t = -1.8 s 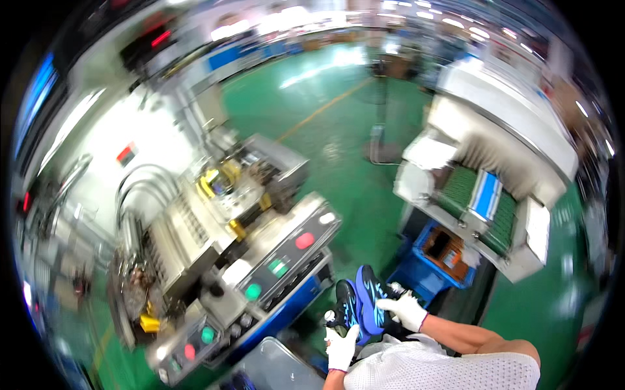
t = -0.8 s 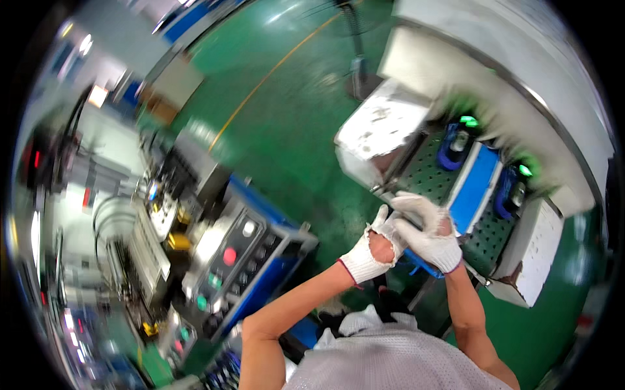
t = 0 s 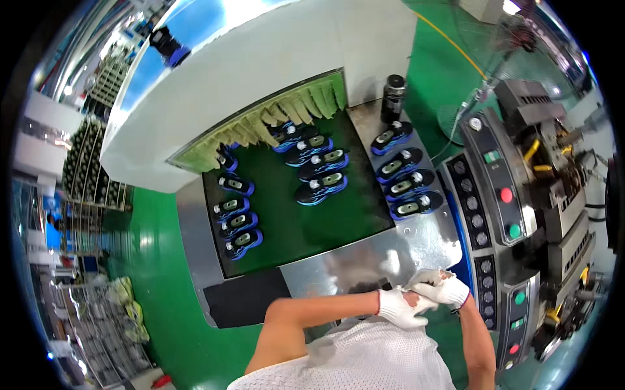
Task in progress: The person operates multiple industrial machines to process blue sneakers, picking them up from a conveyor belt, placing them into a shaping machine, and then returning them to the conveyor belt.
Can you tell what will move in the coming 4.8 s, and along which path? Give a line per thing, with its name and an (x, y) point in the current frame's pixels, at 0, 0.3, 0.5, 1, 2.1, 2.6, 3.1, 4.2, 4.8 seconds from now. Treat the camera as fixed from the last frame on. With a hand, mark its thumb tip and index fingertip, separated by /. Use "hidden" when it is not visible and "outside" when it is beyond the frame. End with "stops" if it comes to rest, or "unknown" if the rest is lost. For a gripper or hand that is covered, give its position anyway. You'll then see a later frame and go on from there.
black and blue sneaker: (244, 243) (244, 243) (242, 250) (399, 223) (550, 277) (557, 271) (534, 281) (528, 155) (537, 160)
black and blue sneaker: hidden hidden hidden hidden (599, 178) (599, 178) (554, 154) (431, 217) (405, 237)
left hand: (422, 321)/(431, 310) (265, 231)/(253, 229) (233, 249)/(229, 250) (401, 248)/(402, 241) (483, 218)/(487, 203) (524, 185)/(533, 169) (531, 157)/(530, 137) (413, 246)/(405, 224) (393, 260)/(389, 239)
right hand: (415, 289)/(409, 288) (436, 256)/(430, 257) (446, 273)/(441, 276) (395, 257)/(407, 233) (553, 301)/(545, 272) (558, 290)/(549, 265) (535, 295)/(527, 281) (527, 150)/(529, 153) (533, 152)/(536, 156)

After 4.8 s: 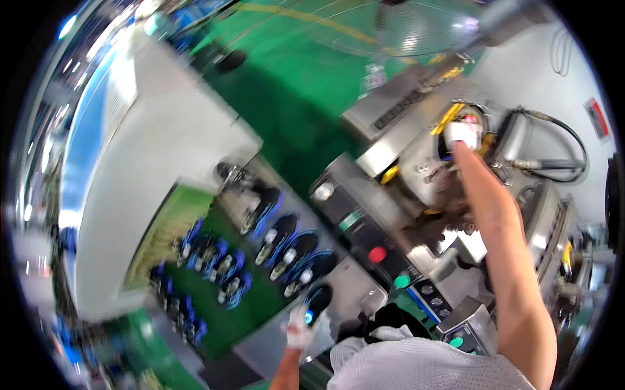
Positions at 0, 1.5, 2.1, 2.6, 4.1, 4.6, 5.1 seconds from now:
black and blue sneaker: (314, 304) (323, 288) (323, 288) (323, 288) (323, 288) (318, 281) (394, 371)
black and blue sneaker: hidden (211, 338) (461, 371) outside hidden (545, 259) (545, 259)
black and blue sneaker: hidden hidden (551, 341) (528, 261) (350, 308) (350, 302) outside
left hand: (318, 322)/(305, 306) (210, 336)/(208, 336) (482, 362)/(509, 353) (520, 253)/(520, 232) (340, 319)/(334, 299) (306, 298)/(303, 278) (371, 381)/(380, 357)
right hand: (452, 126)/(457, 128) (333, 347)/(344, 327) (447, 379)/(461, 363) outside/(451, 389) (421, 317)/(436, 301) (331, 291)/(348, 285) outside

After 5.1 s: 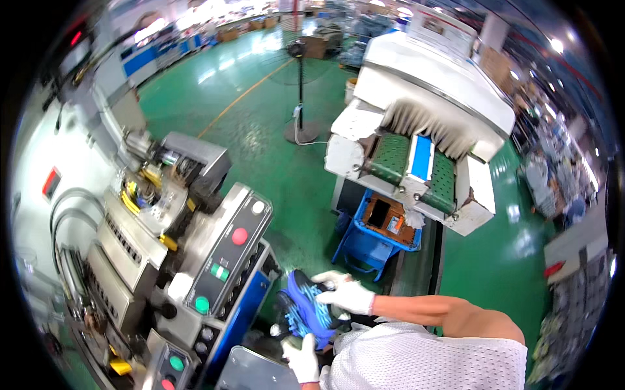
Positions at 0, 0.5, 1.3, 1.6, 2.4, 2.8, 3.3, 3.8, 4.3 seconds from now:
black and blue sneaker: (295, 318) (396, 145) hidden hidden hidden hidden hidden hidden hidden
black and blue sneaker: (312, 302) (453, 168) hidden hidden hidden hidden hidden hidden hidden
black and blue sneaker: outside outside outside outside outside (208, 329) (173, 326) (163, 345) (173, 324)
left hand: (315, 337)/(289, 335) (395, 164)/(378, 147) outside outside outside (221, 389)/outside (226, 375)/(217, 376) outside (153, 384)/(136, 382)
right hand: (321, 300)/(318, 282) (447, 173)/(461, 163) (330, 273)/(322, 265) (305, 280)/(298, 272) outside (204, 330)/(201, 331) (177, 308)/(176, 312) (166, 338)/(170, 343) (181, 323)/(177, 322)

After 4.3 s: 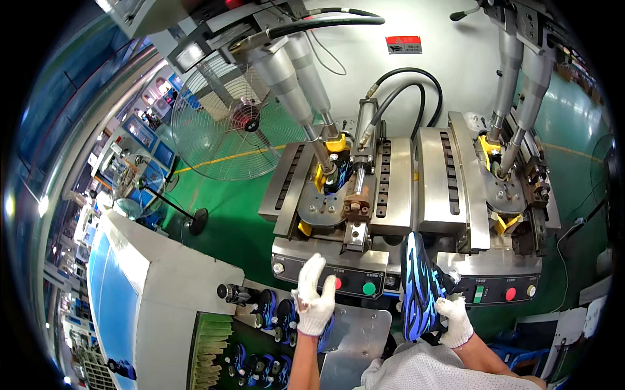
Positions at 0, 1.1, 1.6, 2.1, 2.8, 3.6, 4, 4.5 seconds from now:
black and blue sneaker: (338, 172) (315, 178) (332, 340) (341, 348) (322, 349) (355, 354) (480, 387) hidden
black and blue sneaker: (422, 286) (395, 234) (347, 179) (350, 171) (344, 169) (334, 165) hidden hidden
black and blue sneaker: (317, 331) (317, 331) (317, 331) (317, 331) (317, 331) (326, 327) (447, 376) hidden
left hand: (332, 277)/(322, 259) (314, 189)/(295, 182) (341, 357)/(329, 349) (358, 355)/(341, 346) (343, 352)/(329, 343) (337, 339)/(324, 328) (431, 383)/(422, 366) unknown
right hand: (436, 301)/(427, 290) (408, 257)/(406, 251) (349, 176)/(353, 171) (353, 159)/(357, 156) (385, 289)/(380, 259) (367, 350)/(371, 343) (471, 388)/(481, 376) unknown

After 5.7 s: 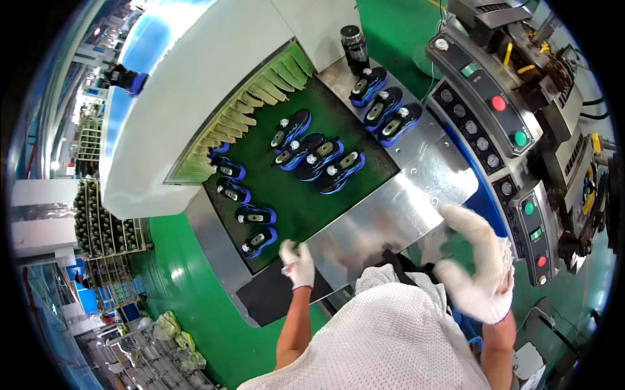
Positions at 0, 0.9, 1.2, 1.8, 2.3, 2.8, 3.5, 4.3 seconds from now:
black and blue sneaker: (585, 193) (585, 193) (585, 193) (585, 193) (576, 187) (557, 200) (435, 177) (442, 179)
black and blue sneaker: (259, 241) (284, 241) (348, 233) (592, 246) (551, 299) (582, 193) hidden hidden
black and blue sneaker: (342, 172) (342, 172) (342, 172) (342, 172) (342, 172) (342, 172) (342, 172) (378, 177)
left hand: (303, 248)/(291, 244) (271, 242)/(269, 242) (334, 227)/(330, 226) (581, 285)/(590, 281) (579, 194)/(575, 177) (552, 205)/(552, 181) (442, 198)/(425, 181) (368, 180)/(364, 174)
right hand: (448, 281)/(455, 237) (475, 107)/(417, 92) (563, 243)/(537, 205) (573, 257)/(583, 254) (548, 311)/(545, 299) (586, 190)/(586, 198) (555, 193)/(571, 183) (427, 209)/(435, 185)

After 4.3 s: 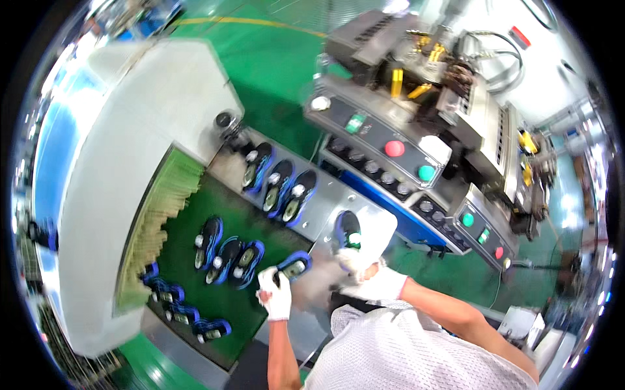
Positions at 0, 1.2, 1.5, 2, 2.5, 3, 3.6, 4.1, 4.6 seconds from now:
black and blue sneaker: hidden (456, 58) (456, 58) (425, 63) (420, 52) (348, 182) (317, 265) (316, 266) (302, 273)
black and blue sneaker: (289, 268) (508, 175) (500, 176) (477, 183) (479, 176) (397, 78) (399, 75) (412, 62) (412, 62)
left hand: (281, 274)/(275, 270) (421, 112)/(403, 93) (393, 103)/(393, 91) (399, 81)/(393, 62) (409, 51)/(388, 37) (328, 223)/(308, 214) (327, 283)/(304, 281) (338, 265)/(314, 262) (317, 278)/(299, 273)
right hand: (344, 284)/(342, 259) (519, 195)/(490, 175) (513, 195)/(484, 179) (487, 203)/(470, 188) (489, 193)/(479, 181) (399, 68)/(403, 69) (396, 68)/(399, 71) (399, 177)/(400, 149) (344, 255)/(357, 258)

